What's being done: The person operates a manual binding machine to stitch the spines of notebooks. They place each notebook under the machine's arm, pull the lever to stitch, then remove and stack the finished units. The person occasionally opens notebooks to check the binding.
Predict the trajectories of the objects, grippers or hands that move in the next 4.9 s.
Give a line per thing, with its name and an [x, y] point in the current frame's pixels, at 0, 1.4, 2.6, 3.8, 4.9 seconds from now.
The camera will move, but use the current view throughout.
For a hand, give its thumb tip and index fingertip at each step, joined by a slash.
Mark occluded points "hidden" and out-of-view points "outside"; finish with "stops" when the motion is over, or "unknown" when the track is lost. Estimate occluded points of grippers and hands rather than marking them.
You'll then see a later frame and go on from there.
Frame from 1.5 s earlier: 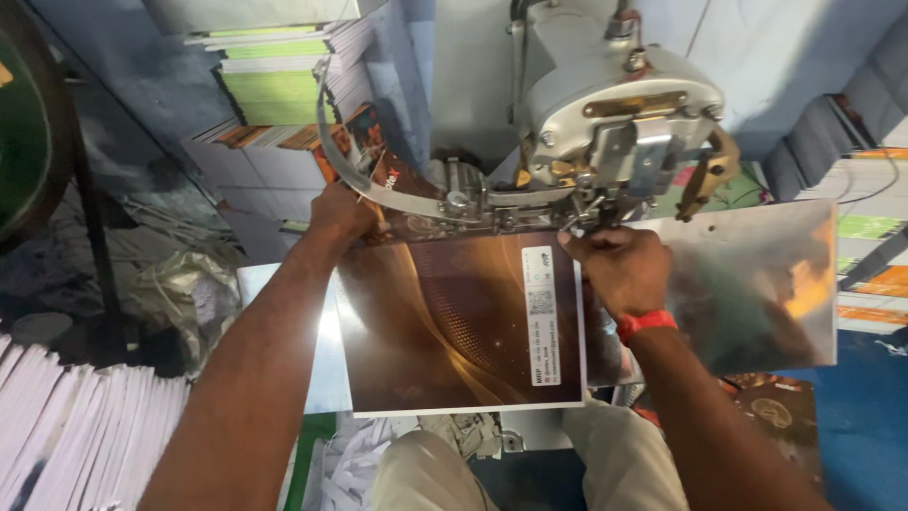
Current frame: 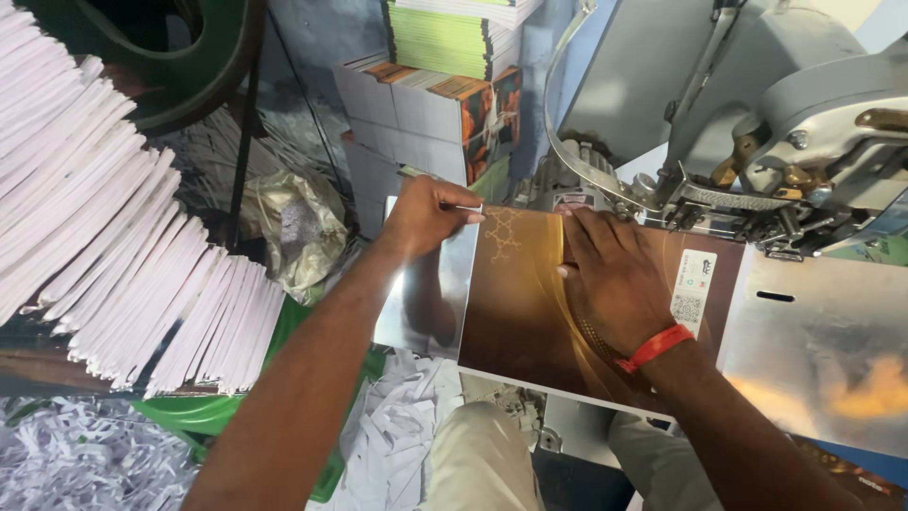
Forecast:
brown glossy notebook: [596, 309] [653, 317] [669, 324] [765, 343] [762, 343]
left hand: [480, 218]/[479, 203] [540, 226]/[544, 207] [545, 225]/[548, 205] [613, 245]/[613, 217] [607, 249]/[604, 222]
right hand: [563, 274]/[569, 216] [758, 294]/[793, 257] [781, 270]/[779, 245] [876, 286]/[875, 262] [876, 290]/[876, 261]

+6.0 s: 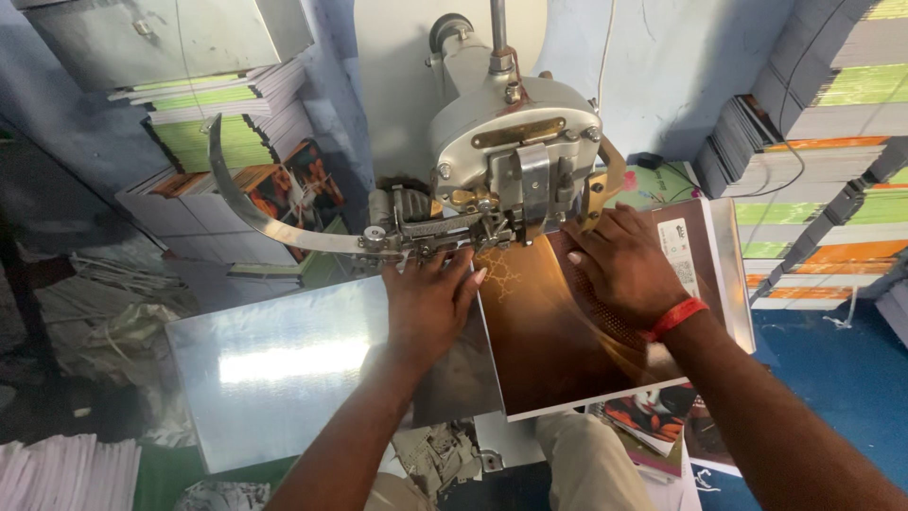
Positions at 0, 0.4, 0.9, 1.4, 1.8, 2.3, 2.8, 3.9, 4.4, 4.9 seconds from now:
brown glossy notebook: [596, 309] [599, 312] [637, 305] outside outside [762, 431] [762, 431] hidden hidden hidden
left hand: [478, 276]/[468, 249] [479, 278]/[467, 247] [467, 281]/[455, 239] [460, 280]/[450, 243] [463, 277]/[451, 240] [467, 278]/[457, 238] [423, 298]/[408, 255] outside outside outside
right hand: [574, 256]/[567, 222] [574, 257]/[565, 226] [650, 261]/[651, 207] outside outside [775, 341]/[782, 337] [752, 240]/[747, 223] [536, 295]/[532, 284] [533, 299]/[522, 282] [337, 325]/[320, 303]

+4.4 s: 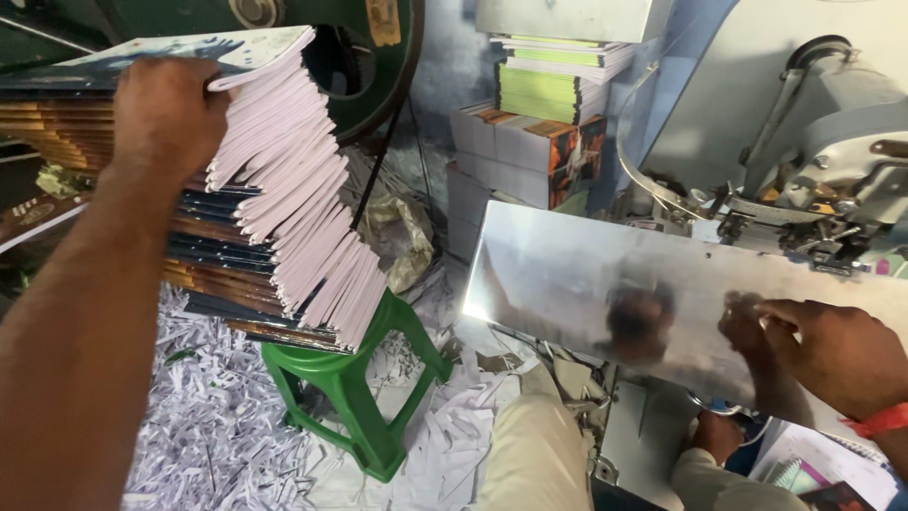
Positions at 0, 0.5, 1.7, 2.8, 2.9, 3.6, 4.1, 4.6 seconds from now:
dark blue notebook with futuristic face cover: [163, 60] [224, 56] [652, 268] [738, 304] [753, 295] [596, 268] [473, 279] [538, 267]
left hand: [228, 94]/[220, 76] [278, 67]/[263, 75] [609, 242]/[598, 180] [576, 222]/[581, 194] [577, 260]/[585, 218] [462, 251]/[461, 236] [383, 248]/[383, 248] [486, 186]/[475, 179]
right hand: [770, 328]/[762, 309] [651, 238]/[616, 225] [736, 284]/[741, 217] [873, 342]/[901, 286] [883, 335]/outside [744, 355]/[719, 314] [574, 300]/[561, 301] [637, 261]/[631, 256]

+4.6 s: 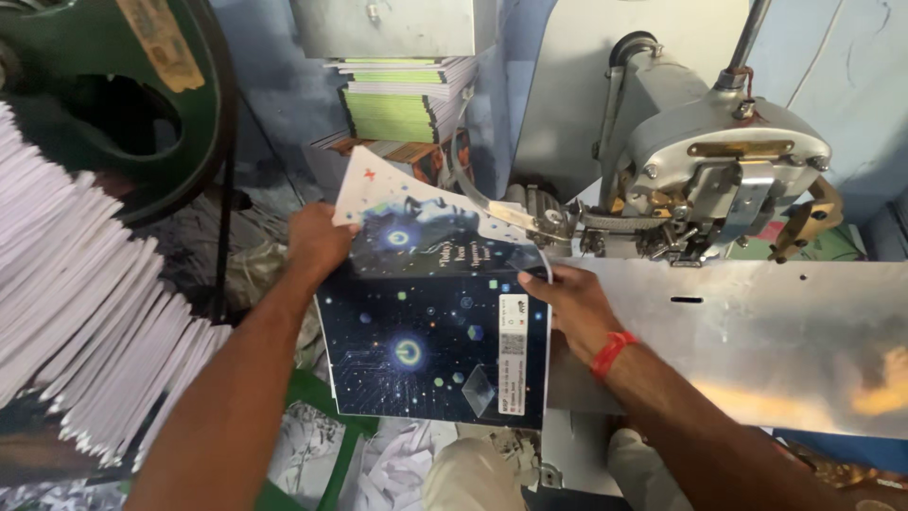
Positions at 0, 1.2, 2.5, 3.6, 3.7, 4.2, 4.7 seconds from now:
dark blue notebook with futuristic face cover: [433, 305] [491, 334] [492, 330] [491, 331] [490, 331] [473, 332] [469, 331]
left hand: [360, 226]/[348, 221] [377, 250]/[383, 248] [389, 252]/[387, 244] [388, 293]/[379, 302] [375, 274]/[371, 280] [391, 248]/[385, 245] [381, 253]/[376, 241]
right hand: [525, 280]/[520, 274] [480, 294]/[474, 246] [477, 290]/[470, 245] [476, 288]/[470, 246] [476, 288]/[470, 247] [462, 290]/[459, 252] [459, 290]/[458, 250]

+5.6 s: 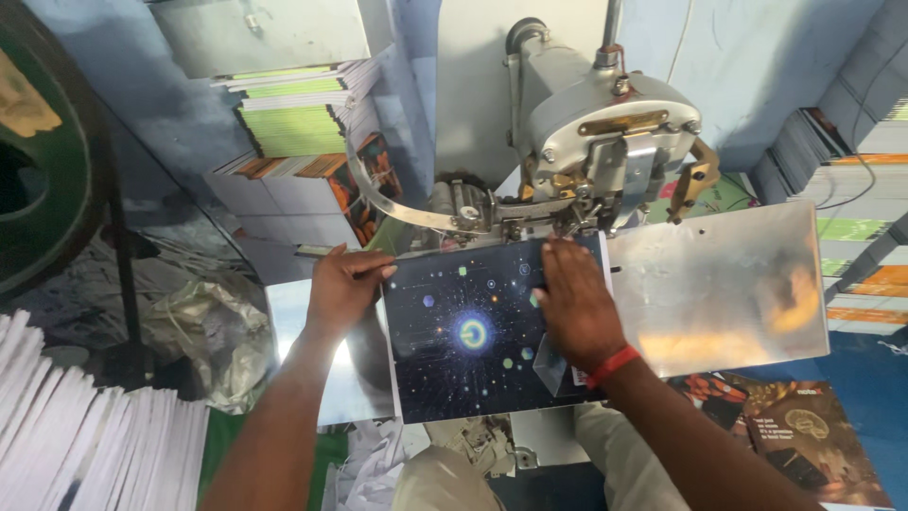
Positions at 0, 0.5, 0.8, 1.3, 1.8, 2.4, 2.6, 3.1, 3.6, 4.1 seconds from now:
dark blue notebook with futuristic face cover: [499, 329] [521, 328] [527, 325] [529, 324] [528, 320] [573, 314] [595, 311] [602, 312] [633, 309] [668, 304]
left hand: [393, 268]/[390, 257] [409, 264]/[408, 253] [416, 266]/[412, 249] [419, 263]/[419, 247] [415, 261]/[416, 247] [454, 251]/[450, 239] [474, 250]/[470, 236] [481, 254]/[474, 240] [515, 260]/[503, 241] [548, 260]/[535, 235]
right hand: [534, 294]/[545, 247] [610, 255]/[617, 222] [617, 254]/[624, 219] [620, 252]/[625, 218] [616, 253]/[623, 219] [662, 246]/[667, 216] [677, 241]/[679, 209] [635, 256]/[637, 220] [659, 252]/[661, 216] [695, 247]/[696, 210]

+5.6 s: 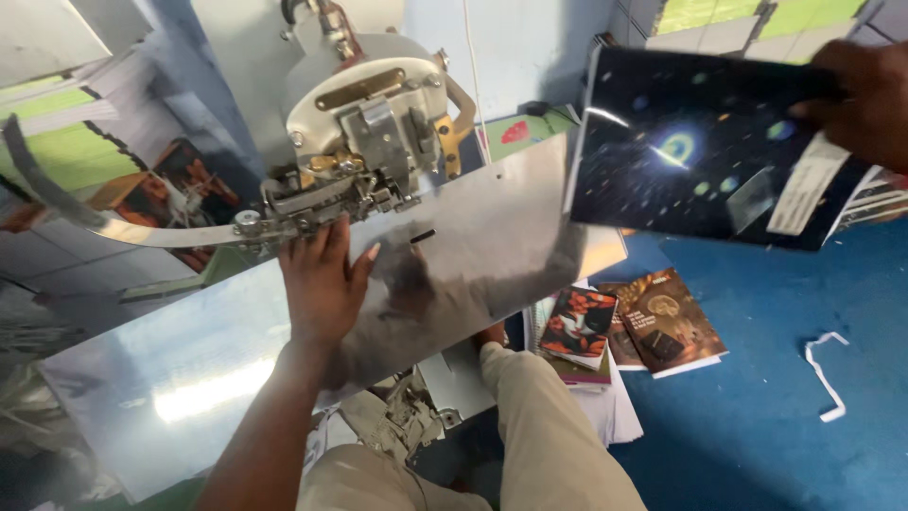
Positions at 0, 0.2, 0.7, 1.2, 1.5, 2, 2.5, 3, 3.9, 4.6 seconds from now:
dark blue notebook with futuristic face cover: [717, 149] [776, 120] [795, 159] [664, 333] stops
left hand: [375, 250]/[342, 214] [375, 251]/[342, 213] [377, 255]/[344, 214] [381, 255]/[347, 214] [386, 253]/[353, 209] [392, 250]/[358, 208] [390, 250]/[357, 207] [393, 248]/[360, 209] [395, 248]/[364, 208] [363, 284]/[337, 234]
right hand: [791, 102]/[796, 84] [834, 132]/[839, 120] [796, 227]/[797, 223] [731, 187]/[740, 184] [572, 228]/[580, 163] [572, 224]/[580, 156] [570, 225]/[578, 157] [574, 225]/[581, 159] [575, 223]/[584, 158] [490, 187]/[487, 171]

